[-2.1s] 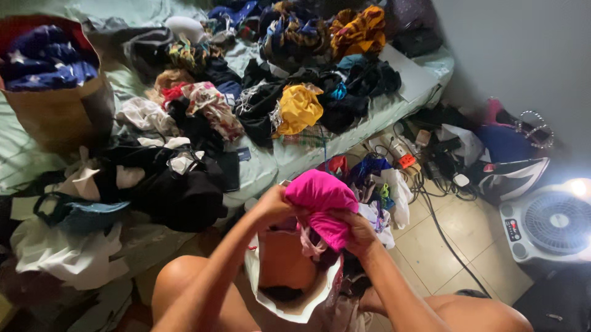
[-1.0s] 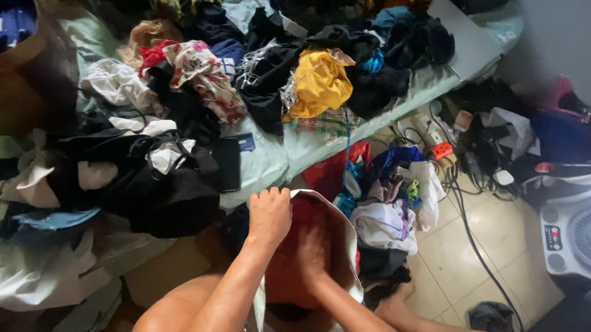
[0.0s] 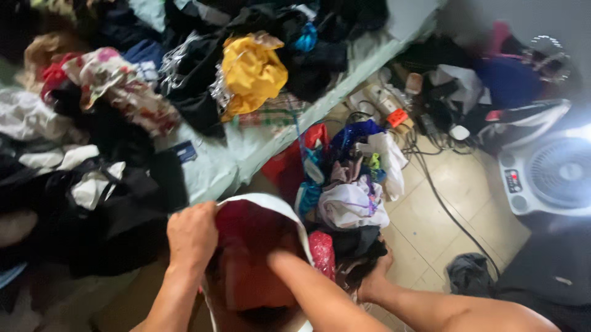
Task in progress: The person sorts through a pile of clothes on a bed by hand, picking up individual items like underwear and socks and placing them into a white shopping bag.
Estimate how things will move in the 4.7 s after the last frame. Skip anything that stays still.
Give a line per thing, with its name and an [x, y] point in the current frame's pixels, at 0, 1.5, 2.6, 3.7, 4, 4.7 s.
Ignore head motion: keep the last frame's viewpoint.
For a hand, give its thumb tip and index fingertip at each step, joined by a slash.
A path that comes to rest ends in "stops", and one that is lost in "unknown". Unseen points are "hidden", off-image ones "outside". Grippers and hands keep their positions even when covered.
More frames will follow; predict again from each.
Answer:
bright pink garment: [245, 226] [252, 239] stops
white garment with purple trim: [352, 205] [352, 205] [257, 199] [179, 184] [171, 172] [227, 246]
teal striped bikini top: [309, 184] [309, 184] [309, 184] [304, 187] [319, 176] outside
left hand: [210, 212]/[213, 214] [280, 212]/[284, 204] [265, 203]/[263, 177] [168, 183]/[144, 169] [139, 177]/[118, 165] [329, 325]/[321, 246]
right hand: [255, 254]/[257, 246] [348, 229]/[349, 224] [278, 232]/[271, 216] [314, 180]/[313, 176] [349, 166]/[353, 162] outside

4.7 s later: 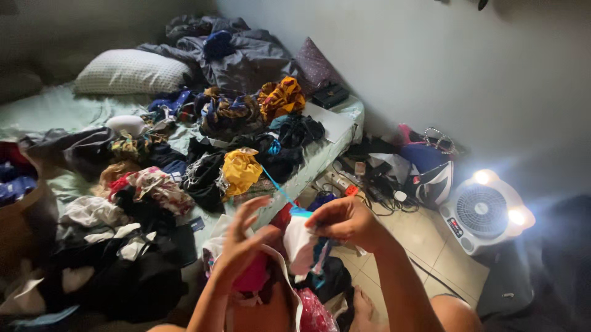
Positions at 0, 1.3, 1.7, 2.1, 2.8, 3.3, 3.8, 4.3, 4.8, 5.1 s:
teal striped bikini top: [305, 240] [331, 267] [323, 257] [320, 310] [405, 323] [320, 293] [278, 313] outside outside outside
left hand: [267, 229]/[261, 204] [216, 281]/[204, 281] [223, 291]/[210, 297] [228, 301]/[228, 296] outside/[357, 310] [293, 293]/[289, 298] [265, 296]/[270, 288] outside [302, 329]/[310, 302] [284, 316]/[290, 290]
right hand: [319, 234]/[311, 225] [393, 261]/[395, 246] [386, 245]/[393, 243] [431, 326]/[418, 310] [422, 308]/[403, 288] [368, 275]/[368, 261] outside/[293, 309] outside outside/[312, 320] [347, 295]/[336, 287]

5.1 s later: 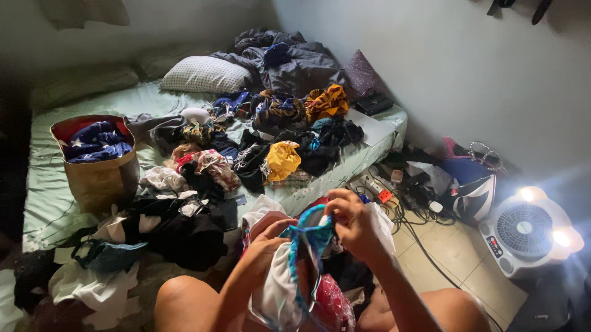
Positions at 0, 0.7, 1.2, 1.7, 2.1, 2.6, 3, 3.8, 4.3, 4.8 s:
teal striped bikini top: [297, 263] [313, 233] [323, 226] [303, 248] [296, 250] [307, 250] [317, 245] [327, 248] [320, 243] [283, 240]
left hand: [288, 237]/[295, 222] [283, 229]/[284, 219] [288, 224]/[286, 214] [294, 225]/[288, 221] [287, 216]/[289, 219] [298, 232]/[301, 214] [297, 247]/[301, 226] [294, 240]/[300, 236] [292, 246]/[292, 234] [287, 238]/[284, 233]
right hand: [335, 226]/[326, 217] [349, 217]/[348, 208] [348, 207]/[349, 198] [328, 211]/[337, 208] [303, 240]/[299, 228] [309, 230]/[312, 204] [329, 217]/[325, 205] [333, 206]/[332, 200] [333, 215]/[332, 207] [294, 263]/[290, 221]

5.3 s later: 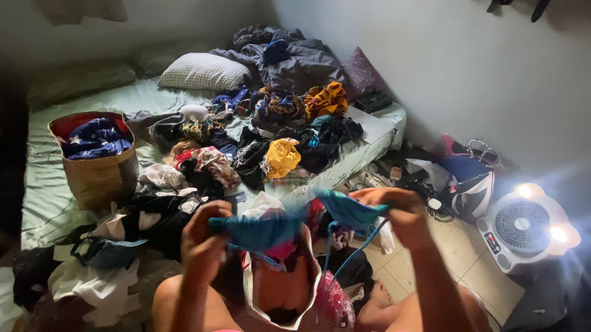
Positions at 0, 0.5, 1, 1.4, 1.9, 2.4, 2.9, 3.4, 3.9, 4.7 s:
teal striped bikini top: [300, 223] [314, 260] [312, 246] [304, 225] [302, 237] [270, 206] [290, 254] [294, 245] [257, 218] [302, 273]
left hand: [227, 236]/[224, 211] [300, 230]/[306, 224] [287, 214]/[287, 204] [272, 211]/[274, 201] [265, 213]/[273, 211] [243, 207]/[255, 199] [265, 225]/[267, 220] [274, 231]/[279, 239] [230, 217]/[244, 208] [285, 243]/[285, 242]
right hand: [382, 213]/[372, 209] [329, 234]/[322, 229] [319, 218]/[326, 201] [333, 225]/[321, 207] [329, 210]/[332, 207] [294, 284]/[282, 279] [329, 227]/[326, 228] [293, 246]/[288, 227] [289, 264]/[283, 266] [306, 242]/[304, 245]

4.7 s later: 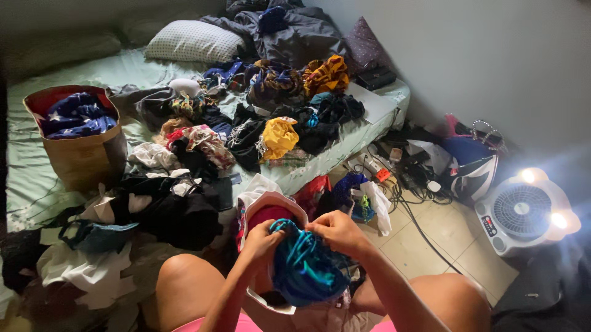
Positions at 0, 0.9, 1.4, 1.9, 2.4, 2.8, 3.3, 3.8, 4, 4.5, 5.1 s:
white shopping bag: [266, 267] [266, 267] [287, 250] [282, 240] [280, 232] [277, 225] [282, 253] stops
teal striped bikini top: [305, 263] [292, 258] [285, 264] [268, 267] stops
teal striped bikini bottom: [312, 120] [312, 120] [312, 120] [312, 120] [315, 118] [295, 104] [300, 173] [345, 197] [357, 210] [351, 200] [350, 182]
left hand: [286, 231]/[286, 229] [291, 222]/[288, 228] [269, 183]/[265, 186] [269, 181]/[269, 182] [290, 213]/[288, 212] [288, 194]/[287, 193] [284, 180]/[284, 170] [277, 211]/[279, 209] [322, 217]/[323, 220] [327, 141]/[339, 138] [290, 119]/[320, 116]
right hand: [309, 231]/[306, 234] [286, 246]/[287, 230] [279, 252]/[285, 245] [291, 157]/[290, 159] [313, 130]/[313, 124] [310, 119]/[305, 108] [352, 168]/[330, 147] [428, 158]/[432, 140] [391, 175]/[389, 162] [416, 178]/[405, 177] [407, 176]/[383, 183]

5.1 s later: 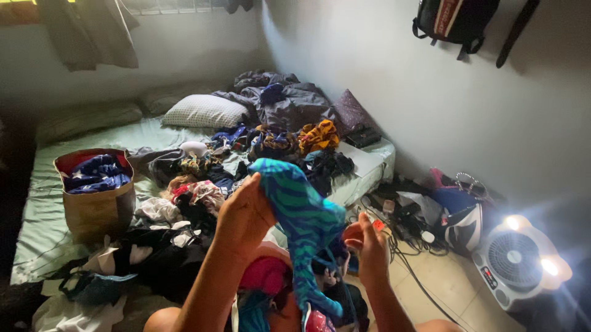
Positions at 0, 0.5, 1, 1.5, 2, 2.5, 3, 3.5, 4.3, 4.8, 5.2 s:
teal striped bikini bottom: [303, 221] [306, 239] [288, 240] [276, 244] [275, 236] [314, 236] [343, 222] [319, 218] [323, 236] [320, 229] [308, 230]
left hand: [254, 174]/[277, 171] [294, 230]/[299, 234] [279, 222]/[278, 218] [289, 263]/[287, 250] [251, 250]/[253, 249] [309, 275]/[312, 264] [296, 242]/[299, 242] [273, 225]/[269, 208] [286, 258]/[281, 251] [309, 241]/[314, 226] [291, 232]/[298, 236]
right hand: [364, 218]/[348, 225] [323, 226]/[314, 217] [316, 221]/[322, 210] [289, 219]/[292, 213] [312, 208]/[314, 200] [341, 197]/[342, 190] [393, 191]/[397, 186] [378, 199]/[387, 185] [360, 207]/[361, 201] [332, 203]/[337, 200] [336, 207]/[340, 207]

